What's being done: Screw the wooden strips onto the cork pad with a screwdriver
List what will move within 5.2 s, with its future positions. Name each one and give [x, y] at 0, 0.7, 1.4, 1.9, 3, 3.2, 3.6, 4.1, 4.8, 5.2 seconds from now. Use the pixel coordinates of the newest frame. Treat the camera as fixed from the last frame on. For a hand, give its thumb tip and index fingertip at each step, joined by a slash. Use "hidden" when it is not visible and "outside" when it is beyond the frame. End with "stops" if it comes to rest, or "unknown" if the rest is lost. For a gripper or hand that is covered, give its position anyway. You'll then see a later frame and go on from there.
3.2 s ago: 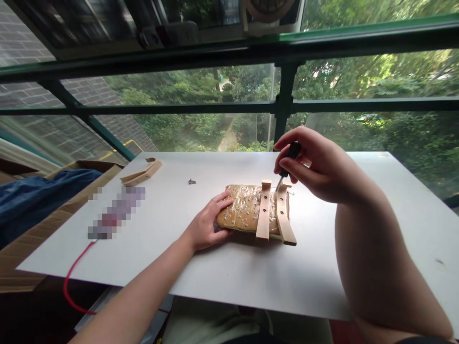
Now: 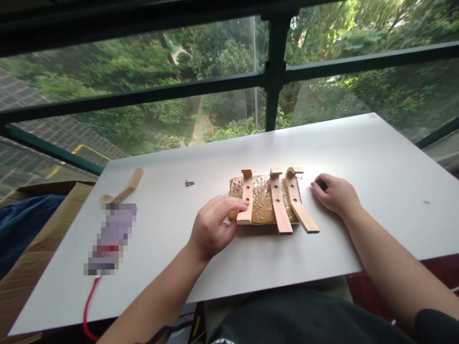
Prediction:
curved wooden strip with two holes: [247, 198] [260, 194] [265, 198] [263, 198] [262, 199] stops
left hand: [245, 218]/[247, 212] [252, 220]/[258, 212] [258, 220]/[267, 215] [258, 219]/[265, 213] [257, 219]/[265, 214] [257, 220]/[265, 214] [257, 220]/[265, 214] [233, 211]/[242, 200] [187, 186]/[186, 183] [186, 186]/[186, 185]

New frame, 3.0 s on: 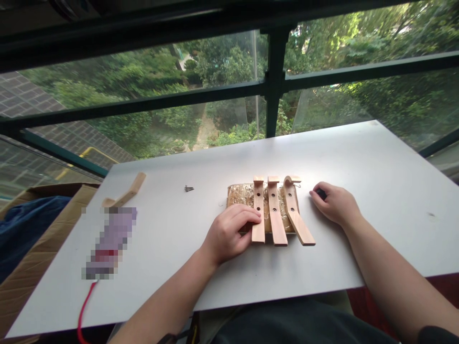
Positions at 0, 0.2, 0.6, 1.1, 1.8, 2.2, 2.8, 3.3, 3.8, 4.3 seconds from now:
left hand: [254, 229]/[262, 223] [254, 229]/[261, 223] [253, 229]/[261, 224] [230, 219]/[238, 208] [186, 192]/[186, 188] [186, 192]/[186, 190] [187, 193]/[188, 190] [189, 191]/[186, 186] stops

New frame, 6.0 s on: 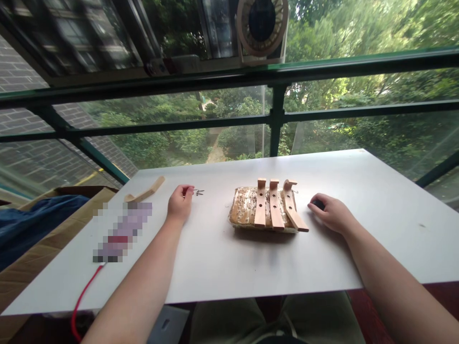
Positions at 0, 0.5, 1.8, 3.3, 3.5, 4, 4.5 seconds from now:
black-handled screwdriver: [318, 204] [319, 204] [319, 204] [319, 205] [319, 205] [323, 198] [280, 171]
small metal screw: [191, 191] [238, 194] [251, 195] [261, 204] stops
left hand: [192, 189]/[192, 188] [236, 196]/[238, 192] [250, 199]/[252, 195] [259, 207]/[262, 205] [259, 206]/[262, 204] [259, 206]/[262, 203] [260, 206]/[259, 197]
right hand: [310, 205]/[312, 206] [311, 205]/[312, 205] [310, 205]/[312, 206] [310, 206]/[312, 207] [310, 206]/[312, 207] [320, 202]/[314, 197] [273, 168]/[274, 165]

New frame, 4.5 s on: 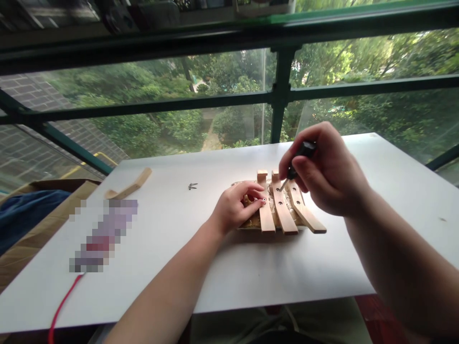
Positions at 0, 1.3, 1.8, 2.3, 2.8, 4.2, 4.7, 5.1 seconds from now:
black-handled screwdriver: [297, 163] [268, 173] [266, 173] [267, 173] [269, 172] [266, 172] [266, 174] [266, 177]
right hand: [287, 160]/[288, 155] [261, 181]/[263, 172] [261, 180]/[262, 174] [260, 179]/[263, 175] [260, 179]/[264, 175] [259, 179]/[262, 175] [266, 181]/[256, 169] [270, 176]/[255, 171]

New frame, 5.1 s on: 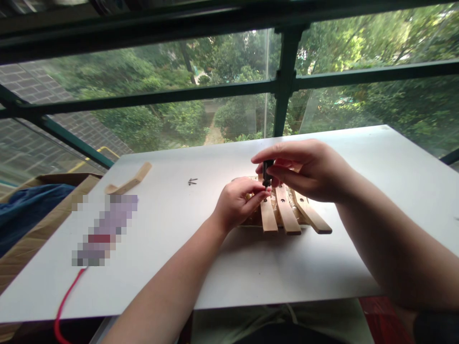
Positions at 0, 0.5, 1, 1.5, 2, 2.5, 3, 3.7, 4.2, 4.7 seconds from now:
right hand: [272, 173]/[256, 167] [262, 179]/[269, 172] [274, 180]/[261, 175] [264, 180]/[269, 172] [263, 177]/[268, 170] [277, 176]/[260, 168] [263, 182]/[267, 175] [266, 187]/[263, 182] [261, 183]/[265, 179] [260, 184]/[266, 179]

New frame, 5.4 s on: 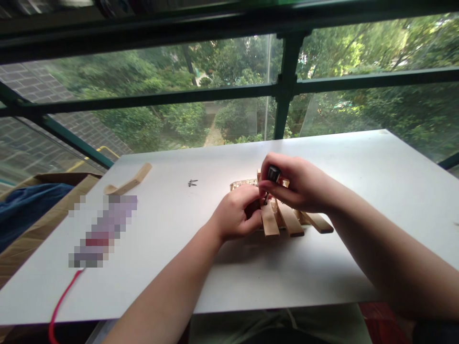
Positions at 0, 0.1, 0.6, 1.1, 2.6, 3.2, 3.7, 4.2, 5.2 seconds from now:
left hand: [261, 212]/[265, 205] [259, 215]/[266, 203] [263, 213]/[268, 201] [267, 203]/[260, 204] [268, 200]/[262, 203] [262, 204]/[267, 200] [261, 202]/[265, 202] [261, 201]/[264, 203] [259, 211]/[265, 201]
right hand: [262, 187]/[266, 183] [262, 187]/[267, 183] [262, 187]/[266, 181] [261, 186]/[265, 182] [258, 186]/[265, 182] [275, 179]/[256, 166] [269, 184]/[263, 172] [265, 185]/[270, 174] [266, 186]/[273, 176]

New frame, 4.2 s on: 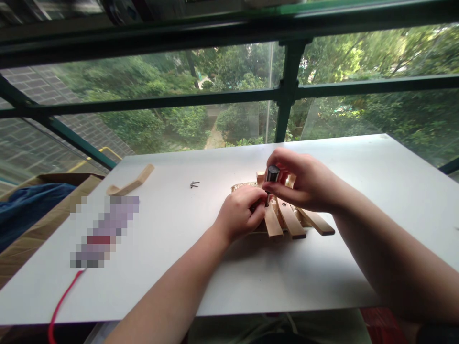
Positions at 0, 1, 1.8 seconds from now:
left hand: [262, 204]/[266, 205] [261, 213]/[266, 204] [259, 151]/[253, 146]

